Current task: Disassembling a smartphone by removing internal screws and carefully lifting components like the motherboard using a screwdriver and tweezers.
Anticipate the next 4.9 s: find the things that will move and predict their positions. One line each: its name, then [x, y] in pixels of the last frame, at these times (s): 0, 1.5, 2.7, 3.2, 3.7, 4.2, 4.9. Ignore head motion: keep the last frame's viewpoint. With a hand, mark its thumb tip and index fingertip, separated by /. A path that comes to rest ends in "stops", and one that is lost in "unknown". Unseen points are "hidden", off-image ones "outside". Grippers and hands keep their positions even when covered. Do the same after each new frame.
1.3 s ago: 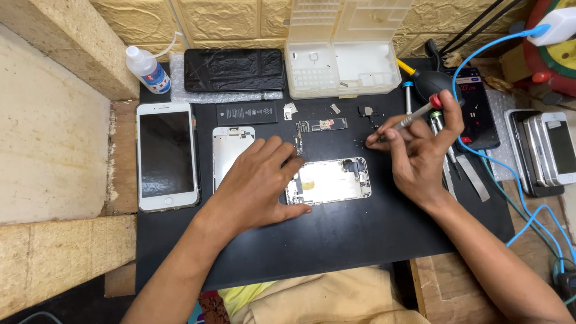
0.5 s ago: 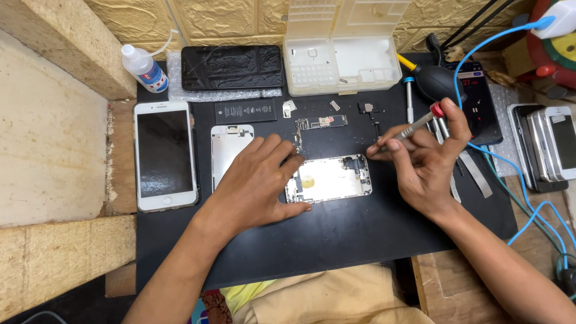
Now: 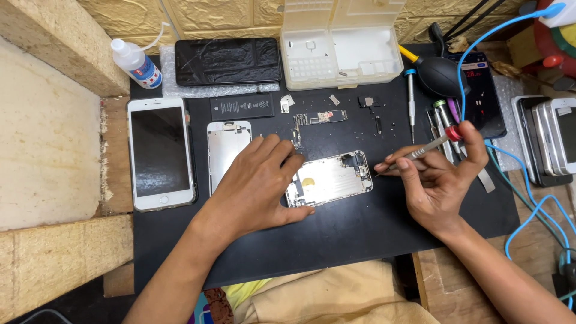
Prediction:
red-capped precision screwdriver: [421, 151] [409, 178] [445, 140] [402, 150] [402, 147] [398, 153] [399, 156]
silver phone rear housing: [329, 179] [336, 205] [346, 192] [325, 177] stops
left hand: [312, 211]/[296, 164] [328, 207]/[299, 232] [335, 232]/[338, 184] [302, 208]/[320, 160] [311, 199]/[310, 166] stops
right hand: [403, 159]/[459, 129] [397, 179]/[428, 177] [436, 132]/[484, 118] [394, 152]/[432, 130] [389, 153]/[430, 138] [386, 159]/[423, 140] [389, 162]/[425, 144]

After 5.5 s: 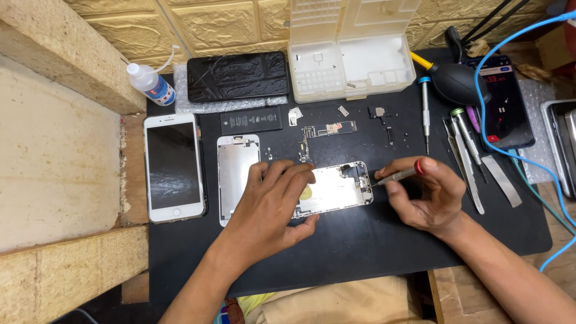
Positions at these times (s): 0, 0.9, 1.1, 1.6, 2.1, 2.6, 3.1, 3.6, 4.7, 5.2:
red-capped precision screwdriver: [400, 176] [399, 170] [398, 170] [399, 169] [403, 165] [421, 129] [399, 155] [491, 140] [495, 186] [495, 186]
right hand: [391, 183]/[426, 165] [386, 181]/[424, 162] [385, 179]/[424, 162] [387, 178]/[424, 155] [383, 179]/[428, 150] [401, 140]/[454, 114] [390, 155]/[414, 150] [443, 130]/[523, 100] [477, 180]/[479, 162] [376, 197]/[365, 180]

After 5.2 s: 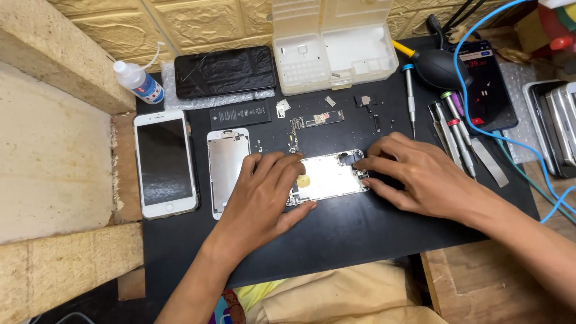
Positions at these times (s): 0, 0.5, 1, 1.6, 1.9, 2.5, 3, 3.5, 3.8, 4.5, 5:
small metal bracket: hidden hidden [359, 170] [355, 133] [348, 136] [347, 135] [348, 134] [348, 135] hidden hidden hidden
right hand: [366, 181]/[355, 165] [363, 180]/[358, 168] [366, 174]/[363, 171] [362, 125]/[365, 127] [354, 127]/[353, 131] [348, 140]/[354, 132] [349, 138]/[354, 131] [366, 145]/[360, 139] [351, 163]/[331, 155] [349, 158]/[340, 153] [348, 154]/[342, 154]

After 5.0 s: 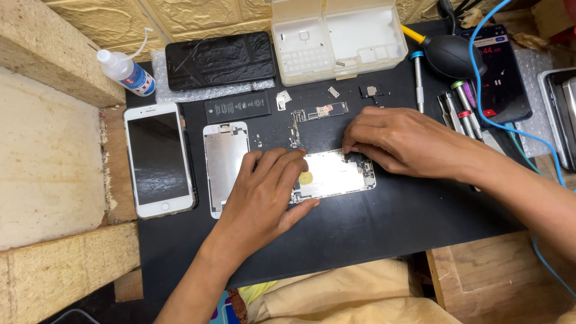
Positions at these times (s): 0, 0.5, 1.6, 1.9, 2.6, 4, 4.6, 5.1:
silver phone rear housing: [330, 175] [330, 174] [332, 175] [331, 175] [331, 176] [353, 178] stops
left hand: [318, 200]/[303, 173] [319, 201]/[303, 173] [319, 201]/[304, 173] [318, 201]/[304, 173] [318, 201]/[303, 175] [358, 168]/[343, 160] [351, 159]/[349, 164] [354, 164]/[363, 153]
right hand: [354, 149]/[348, 150] [353, 152]/[343, 150] [358, 149]/[350, 155] [358, 150]/[354, 157] [368, 158]/[349, 156] [380, 193]/[371, 150] [379, 191]/[365, 147] [378, 191]/[366, 144]

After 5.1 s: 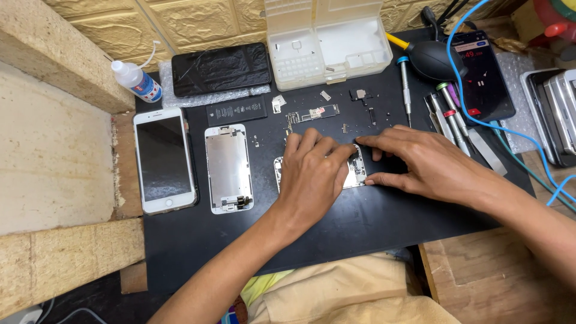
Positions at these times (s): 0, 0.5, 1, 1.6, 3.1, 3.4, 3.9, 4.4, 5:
left hand: [345, 159]/[352, 149] [344, 158]/[346, 149] [342, 156]/[354, 156] [340, 147]/[343, 154] [341, 153]/[340, 164] [348, 160]/[341, 167] [345, 156]/[343, 162] [340, 156]/[345, 162] [335, 155]/[342, 162]
right hand: [368, 185]/[356, 141] [369, 185]/[358, 142] [369, 183]/[357, 139] [370, 182]/[357, 139] [369, 182]/[358, 144] [369, 183]/[358, 145] [369, 179]/[359, 153] [371, 173]/[369, 162] [358, 176]/[365, 171]

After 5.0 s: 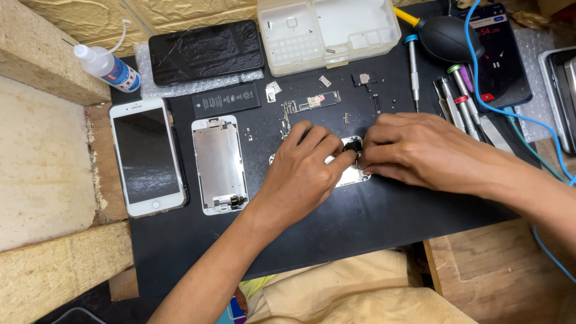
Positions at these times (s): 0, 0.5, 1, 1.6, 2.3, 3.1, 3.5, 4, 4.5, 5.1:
black charging port flex cable: [356, 149] [351, 148] [353, 159] [350, 147] [356, 150] [355, 156] [353, 157] [360, 141] [419, 117] [392, 138]
left hand: [338, 150]/[345, 157] [338, 149]/[345, 158] [340, 150]/[337, 155] [319, 151]/[327, 152] [337, 155]/[338, 150] [340, 141]/[343, 156] [337, 139]/[340, 153] [347, 140]/[346, 140] [350, 146]/[351, 142] [345, 140]/[342, 139]
right hand: [363, 172]/[370, 166] [365, 172]/[371, 172] [377, 164]/[364, 175] [367, 159]/[330, 176] [373, 170]/[374, 174] [411, 178]/[406, 172] [402, 179]/[398, 168] [374, 147]/[358, 118] [425, 104]/[420, 99] [393, 128]/[389, 127]

